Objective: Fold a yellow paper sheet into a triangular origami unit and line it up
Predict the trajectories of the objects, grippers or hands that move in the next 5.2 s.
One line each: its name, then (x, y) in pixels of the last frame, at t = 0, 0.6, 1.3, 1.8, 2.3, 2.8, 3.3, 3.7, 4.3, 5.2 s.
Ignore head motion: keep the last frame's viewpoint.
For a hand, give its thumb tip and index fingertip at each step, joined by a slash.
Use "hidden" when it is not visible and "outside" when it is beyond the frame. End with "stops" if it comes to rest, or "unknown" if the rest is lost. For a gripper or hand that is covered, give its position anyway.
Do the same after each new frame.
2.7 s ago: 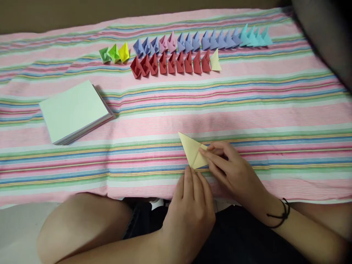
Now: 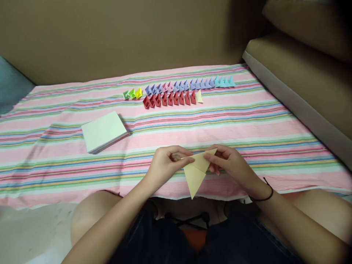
pale yellow folded paper sheet: (196, 169) (194, 175) (187, 168) (192, 176) (192, 176) (193, 172) (191, 167) (192, 171) (197, 161) (193, 152)
left hand: (196, 160)/(193, 157) (195, 165)/(195, 165) (189, 158)/(187, 158) (195, 164)/(195, 164) (196, 165)/(195, 164) (194, 162)/(192, 161) (198, 161)/(192, 166) (197, 158)/(192, 168) (194, 151)/(201, 157) (198, 160)/(199, 146)
right hand: (204, 155)/(204, 159) (205, 158)/(202, 158) (213, 156)/(212, 160) (207, 164)/(205, 167) (207, 163)/(206, 167) (211, 160)/(207, 160) (206, 161)/(199, 159) (203, 167)/(198, 165) (205, 167)/(201, 153) (205, 160)/(197, 151)

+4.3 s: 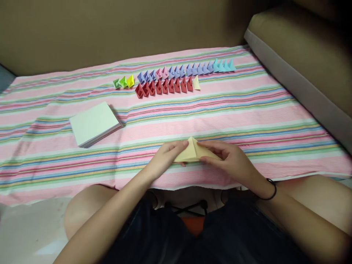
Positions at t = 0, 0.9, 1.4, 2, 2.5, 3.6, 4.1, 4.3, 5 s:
pale yellow folded paper sheet: (193, 151) (189, 142) (193, 150) (202, 150) (201, 151) (199, 167) (198, 169) stops
left hand: (189, 141)/(197, 147) (194, 150)/(195, 135) (192, 152)/(195, 136) (196, 152)/(201, 149) (191, 153)/(198, 138) (198, 157)/(195, 155) (197, 161)/(195, 158) (197, 160)/(195, 157) (198, 158)/(195, 158)
right hand: (201, 157)/(197, 143) (201, 150)/(193, 141) (200, 151)/(198, 145) (200, 146)/(198, 141) (206, 147)/(199, 138) (198, 152)/(198, 156) (201, 150)/(197, 153) (201, 151)/(197, 151) (200, 152)/(198, 157)

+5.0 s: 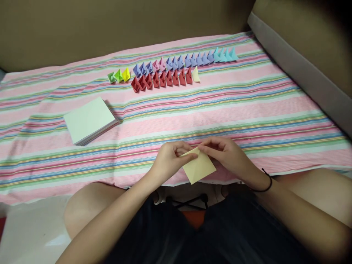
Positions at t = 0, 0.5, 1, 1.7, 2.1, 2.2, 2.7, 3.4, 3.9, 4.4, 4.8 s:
pale yellow folded paper sheet: (198, 166) (207, 153) (199, 168) (202, 169) (199, 171) (195, 165) (186, 145) (189, 144) (188, 145) (189, 151) (187, 158)
left hand: (197, 154)/(195, 154) (190, 147)/(191, 149) (199, 158)/(195, 147) (199, 157)/(195, 146) (198, 149)/(193, 154) (194, 145)/(189, 151) (181, 132)/(181, 130) (193, 152)/(194, 137) (197, 164)/(196, 134) (197, 170)/(193, 140) (185, 169)/(188, 154)
right hand: (199, 148)/(198, 152) (211, 135)/(210, 138) (198, 149)/(194, 155) (198, 149)/(196, 153) (197, 153)/(197, 158) (199, 152)/(201, 157) (207, 143)/(205, 145) (204, 143)/(199, 144) (201, 143)/(193, 135) (202, 150)/(190, 143) (197, 160)/(191, 158)

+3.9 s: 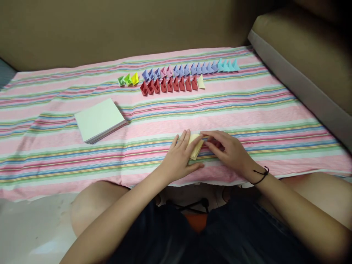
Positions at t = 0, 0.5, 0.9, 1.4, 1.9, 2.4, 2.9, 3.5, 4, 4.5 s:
pale yellow folded paper sheet: (195, 146) (195, 152) (194, 158) (194, 158) (193, 157) (195, 156) (195, 156) (195, 156) (196, 154) (196, 153)
left hand: (203, 165)/(202, 136) (203, 171)/(199, 142) (192, 168)/(195, 155) (186, 156)/(188, 159) (184, 155)/(186, 146) (190, 165)/(196, 153) stops
right hand: (207, 144)/(200, 136) (208, 151)/(197, 144) (204, 161)/(198, 158) (202, 151)/(199, 154) (199, 148)/(197, 149) (200, 148)/(198, 149) (199, 146)/(198, 148) (199, 146)/(197, 146) (200, 162)/(195, 154) (199, 161)/(195, 154)

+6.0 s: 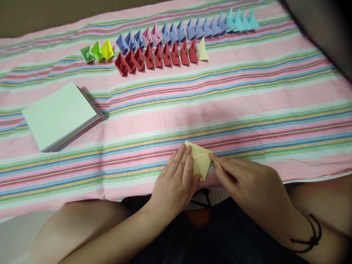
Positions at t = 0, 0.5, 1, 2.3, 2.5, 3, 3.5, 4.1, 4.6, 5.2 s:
pale yellow folded paper sheet: (199, 160) (197, 160) (198, 159) (190, 161) (189, 160) (192, 164) (195, 163) (194, 162) (195, 164) (197, 163)
left hand: (198, 174)/(196, 151) (198, 176)/(201, 157) (196, 175)/(201, 158) (181, 153)/(188, 147) (181, 154)/(189, 148) (182, 161)/(189, 150) (180, 165)/(194, 162) (179, 166)/(186, 164) (185, 166)/(195, 163) (186, 163)/(196, 160)
right hand: (219, 165)/(212, 162) (219, 165)/(212, 157) (228, 158)/(221, 153) (181, 162)/(193, 150) (179, 163)/(192, 149) (182, 173)/(194, 152) (203, 154)/(203, 147) (203, 154)/(203, 147) (197, 156)/(202, 147) (213, 147)/(212, 139)

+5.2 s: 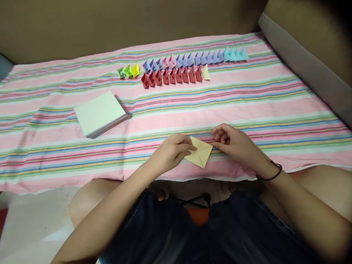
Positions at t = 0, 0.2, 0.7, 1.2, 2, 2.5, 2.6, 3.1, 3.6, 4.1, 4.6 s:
pale yellow folded paper sheet: (199, 152) (198, 152) (201, 146) (190, 151) (197, 151) stops
left hand: (190, 151)/(198, 150) (190, 152)/(196, 143) (195, 149)/(196, 146) (190, 146)/(190, 137) (189, 143)/(199, 136) (193, 157)/(195, 151) (193, 153)/(195, 153) (188, 146)/(188, 151) (193, 150)/(195, 139) stops
right hand: (212, 141)/(211, 135) (209, 143)/(205, 139) (207, 144)/(208, 144) (203, 165)/(192, 154) (208, 157)/(199, 154) (208, 153)/(201, 153) (209, 150)/(201, 152) (203, 144)/(200, 146) (202, 142)/(201, 139) (202, 140)/(198, 141) (199, 144)/(193, 138)

